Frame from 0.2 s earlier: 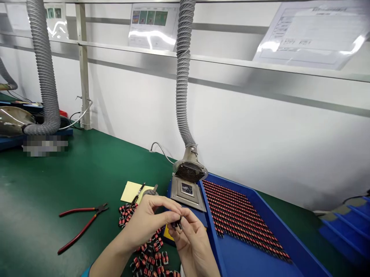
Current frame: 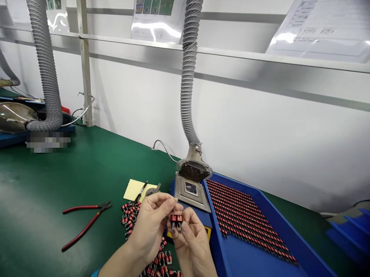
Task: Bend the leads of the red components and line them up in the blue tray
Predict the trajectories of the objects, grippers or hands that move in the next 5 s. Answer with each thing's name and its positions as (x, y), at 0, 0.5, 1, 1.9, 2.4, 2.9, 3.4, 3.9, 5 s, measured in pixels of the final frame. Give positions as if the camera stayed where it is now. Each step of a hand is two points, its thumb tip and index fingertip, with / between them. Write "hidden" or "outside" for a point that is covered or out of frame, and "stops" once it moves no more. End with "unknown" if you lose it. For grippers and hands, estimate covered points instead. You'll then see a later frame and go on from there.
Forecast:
red and black coil component with metal leads: (176, 220) (185, 219) (185, 240) (180, 228) (168, 228) (167, 222) hidden hidden hidden
left hand: (175, 194)/(173, 200) (195, 226)/(195, 205) (196, 263)/(200, 218) (189, 235)/(200, 223) (188, 226)/(188, 240) (185, 221)/(185, 232) (186, 230)/(189, 241) stops
right hand: (182, 218)/(186, 223) (201, 222)/(199, 216) (224, 220)/(218, 233) (193, 224)/(189, 231) (189, 226)/(189, 231) (187, 233)/(188, 245) (203, 226)/(197, 247) (201, 228)/(200, 256) (194, 232)/(189, 240)

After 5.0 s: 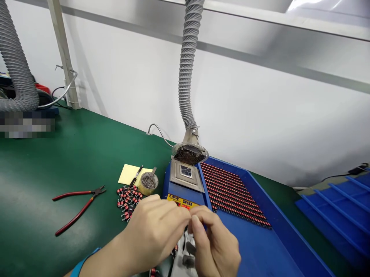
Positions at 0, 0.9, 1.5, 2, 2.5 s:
right hand: (192, 216)/(187, 225) (202, 213)/(196, 231) (199, 223)/(197, 225) (206, 217)/(200, 237) (218, 217)/(213, 226)

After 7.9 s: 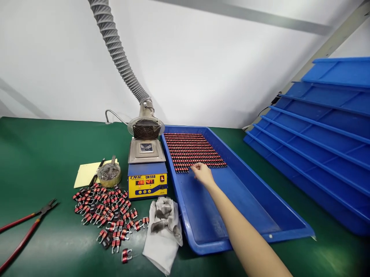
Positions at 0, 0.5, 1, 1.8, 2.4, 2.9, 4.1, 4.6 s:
red and black coil component with metal leads: (193, 168) (186, 175) (177, 174) hidden hidden hidden hidden hidden
red and black coil component with metal leads: hidden hidden (105, 234) (103, 233) (115, 196) (116, 194) (95, 202) (108, 190)
right hand: (188, 166)/(189, 166) (181, 177)/(182, 176) (174, 167)/(177, 172) (155, 178)/(151, 191) (114, 199)/(114, 193) (109, 190)/(119, 184) (98, 201)/(117, 202) (114, 193)/(123, 184)

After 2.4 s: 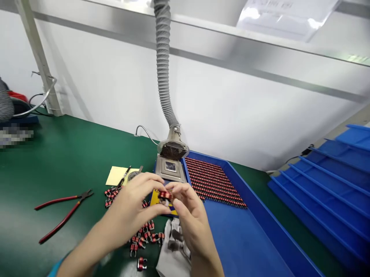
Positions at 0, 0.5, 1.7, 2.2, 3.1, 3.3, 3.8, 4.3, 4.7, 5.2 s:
red and black coil component with metal leads: (165, 198) (166, 196) (152, 197) (160, 192) (161, 203) (162, 201) (153, 199) (153, 200) (150, 198) (150, 198)
left hand: (165, 206)/(165, 199) (169, 187)/(169, 186) (148, 172)/(148, 177) (169, 197)/(171, 175) (172, 216)/(173, 182) (173, 211)/(175, 183) (165, 196)/(168, 201) (166, 196)/(166, 207) (164, 192)/(162, 203) (165, 192)/(163, 202)
right hand: (173, 198)/(172, 195) (166, 191)/(170, 189) (158, 197)/(165, 203) (170, 195)/(171, 190) (167, 198)/(163, 201) (170, 196)/(165, 202) (171, 198)/(170, 202) (168, 197)/(168, 202) (171, 202)/(169, 194) (166, 210)/(162, 213)

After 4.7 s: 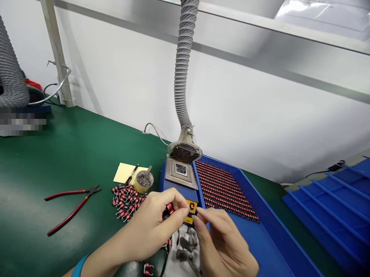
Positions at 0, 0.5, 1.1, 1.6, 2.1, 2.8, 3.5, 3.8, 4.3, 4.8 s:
red and black coil component with metal leads: (168, 209) (168, 208) hidden hidden hidden hidden hidden hidden (172, 225) (183, 205)
left hand: (187, 205)/(185, 219) (187, 205)/(185, 217) (189, 221)/(191, 233) (191, 223)/(192, 238) (191, 222)/(192, 235) (190, 221)/(192, 235) (193, 218)/(196, 228) (190, 221)/(194, 234) (189, 222)/(191, 234) (198, 216)/(197, 187)
right hand: (193, 217)/(195, 211) (187, 225)/(185, 231) (211, 217)/(203, 243) (203, 219)/(196, 240) (199, 223)/(193, 235) (210, 223)/(204, 243) (196, 226)/(198, 222) (209, 218)/(202, 242) (229, 219)/(224, 227) (192, 209)/(187, 195)

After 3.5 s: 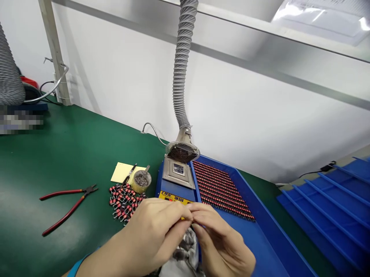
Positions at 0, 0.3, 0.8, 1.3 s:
red and black coil component with metal leads: hidden hidden (169, 223) (179, 204)
left hand: (189, 216)/(192, 226) (186, 219)/(189, 232) (186, 220)/(187, 232) (194, 215)/(194, 186)
right hand: (193, 224)/(194, 220) (205, 216)/(198, 240) (224, 217)/(219, 225) (188, 207)/(184, 194)

